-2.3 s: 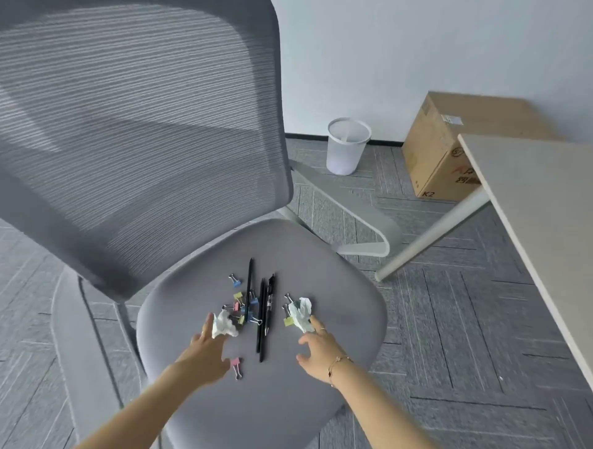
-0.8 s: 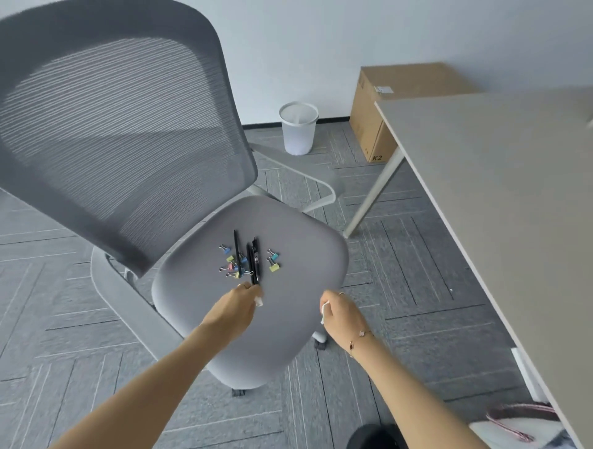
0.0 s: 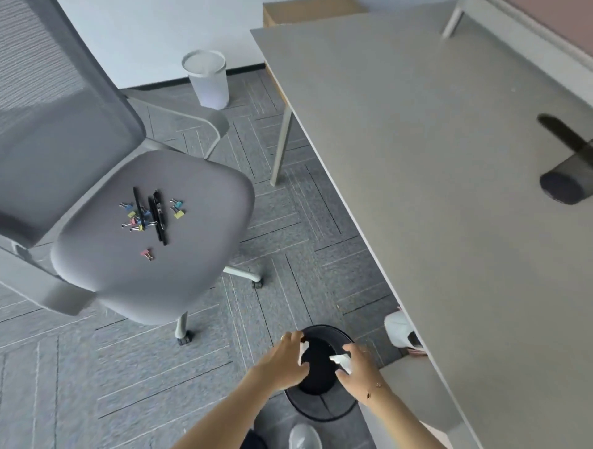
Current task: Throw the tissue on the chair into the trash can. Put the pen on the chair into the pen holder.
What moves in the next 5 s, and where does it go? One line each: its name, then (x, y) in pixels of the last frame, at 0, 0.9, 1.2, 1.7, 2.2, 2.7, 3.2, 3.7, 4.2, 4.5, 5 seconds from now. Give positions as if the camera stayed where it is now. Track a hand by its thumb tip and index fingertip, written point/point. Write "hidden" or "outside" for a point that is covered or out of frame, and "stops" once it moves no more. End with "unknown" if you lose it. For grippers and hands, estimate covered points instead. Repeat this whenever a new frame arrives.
crumpled white tissue: (304, 349) (293, 371) stops
crumpled white tissue: (342, 362) (308, 370) stops
pair of black pencils: (143, 211) (143, 211) (143, 211) (143, 211) (143, 211) (127, 208) (142, 230) (148, 228) (149, 230) (147, 227) (130, 225)
left hand: (308, 361)/(303, 332) (214, 290)/(211, 273) (134, 267)/(133, 249) (117, 232)/(115, 220) (134, 210)/(134, 212) (131, 210)/(126, 212) (136, 234)/(140, 235) (149, 233)/(146, 231) (151, 229)/(146, 239) (150, 232)/(143, 234) (134, 230)/(126, 233)
right hand: (339, 367)/(343, 346) (269, 303)/(268, 288) (211, 265)/(211, 254) (179, 214)/(180, 205) (176, 208)/(176, 207) (164, 208)/(169, 208) (159, 214)/(158, 211) (156, 221)/(158, 216) (156, 219)/(159, 214) (153, 218)/(159, 212) (152, 217)/(158, 219)

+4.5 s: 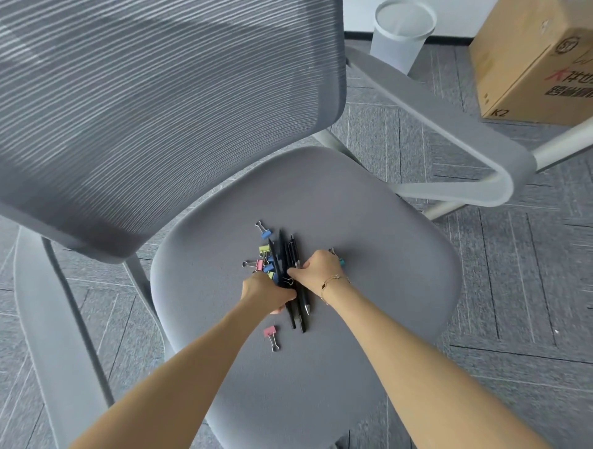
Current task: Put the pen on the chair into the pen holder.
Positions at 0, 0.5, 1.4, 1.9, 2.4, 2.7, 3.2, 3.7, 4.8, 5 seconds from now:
pair of black pencils: (283, 282) (264, 278) hidden hidden hidden hidden hidden hidden hidden hidden
left hand: (284, 292)/(277, 302) (267, 291)/(256, 296) unknown

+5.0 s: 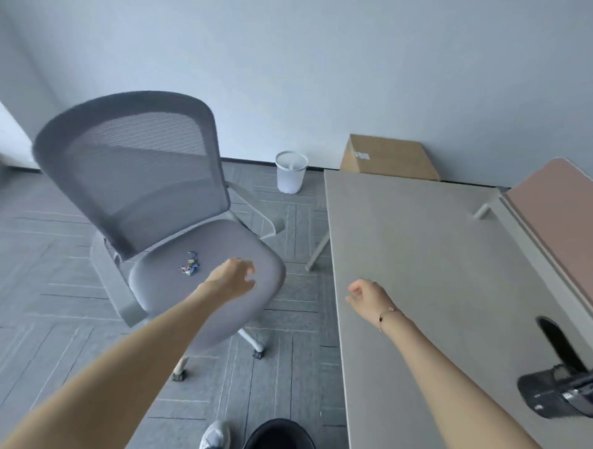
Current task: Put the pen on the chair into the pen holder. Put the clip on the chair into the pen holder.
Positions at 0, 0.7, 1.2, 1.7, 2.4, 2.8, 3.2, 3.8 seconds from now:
bunch of pink, blue and yellow binder clips: (190, 268) (190, 268) (190, 268) (190, 268) (190, 268) (181, 274) (171, 275) (159, 271)
bunch of teal, yellow and blue binder clips: (220, 271) (220, 271) (220, 271) (220, 271) (222, 268) (217, 271) (207, 263) (192, 267)
left hand: (250, 280)/(252, 274) (156, 286)/(158, 280) (175, 293)/(187, 292) (188, 302)/(185, 299) (170, 274)/(168, 271) (186, 275)/(179, 271) (170, 283)/(170, 275) (162, 273)/(159, 274)
right hand: (352, 298)/(353, 297) (213, 275)/(217, 270) (215, 280)/(216, 274) (216, 277)/(221, 273) (223, 266)/(229, 265) (218, 270)/(222, 266) (210, 264)/(206, 261) (191, 275)/(194, 265)

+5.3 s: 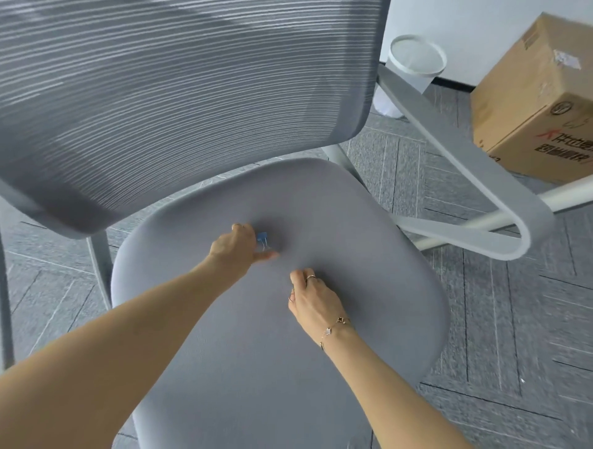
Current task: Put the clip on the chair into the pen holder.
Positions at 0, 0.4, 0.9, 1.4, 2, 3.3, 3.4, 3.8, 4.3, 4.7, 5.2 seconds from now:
bunch of pink, blue and yellow binder clips: (259, 243) (265, 241) (248, 274) (318, 278) hidden hidden hidden hidden hidden hidden hidden
bunch of teal, yellow and blue binder clips: (296, 288) (299, 296) (332, 313) (475, 359) hidden hidden hidden hidden hidden hidden hidden
left hand: (273, 251)/(243, 238) (264, 249)/(252, 237) (249, 270)/(238, 292) (313, 291)/(336, 294) unknown
right hand: (294, 303)/(302, 286) (304, 313)/(306, 286) (333, 307)/(340, 307) (520, 370)/(517, 365) unknown

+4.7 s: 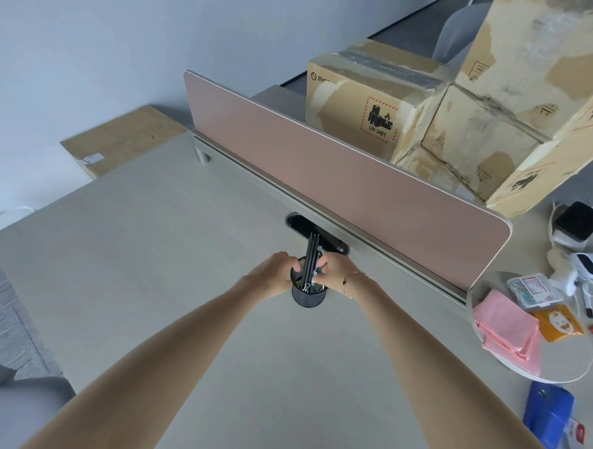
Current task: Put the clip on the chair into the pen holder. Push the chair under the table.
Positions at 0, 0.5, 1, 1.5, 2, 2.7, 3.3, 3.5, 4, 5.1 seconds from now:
gray mesh office chair: (26, 405) (26, 405) (26, 405) (26, 405) (26, 405) (26, 405) (26, 405) outside outside outside
left hand: (286, 278)/(297, 269) (214, 306)/(216, 284) outside outside unknown
right hand: (315, 278)/(322, 268) (259, 298)/(267, 275) (68, 434)/(100, 398) outside outside outside outside outside unknown

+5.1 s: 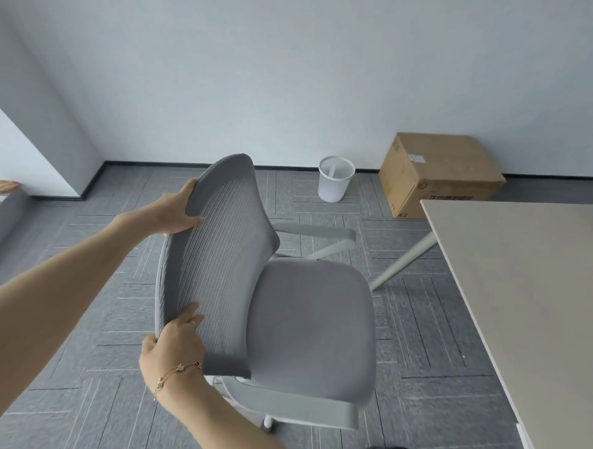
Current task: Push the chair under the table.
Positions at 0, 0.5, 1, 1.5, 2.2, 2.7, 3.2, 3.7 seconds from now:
gray mesh office chair: (258, 301) (295, 294) (330, 298) (356, 311) (370, 312) (389, 314) (399, 320) (401, 320)
left hand: (206, 222)/(199, 182) (269, 221)/(260, 178) (339, 233)/(330, 192) (395, 244)/(380, 210) (401, 293)/(426, 242) (433, 306)/(449, 259) (466, 327)/(475, 282) (472, 332)/(472, 283)
right hand: (158, 334)/(201, 299) (250, 326)/(278, 295) (339, 340)/(350, 319) (406, 371)/(404, 366) (455, 399)/(451, 396) (497, 413)/(488, 406) (544, 443)/(540, 437) outside/(546, 447)

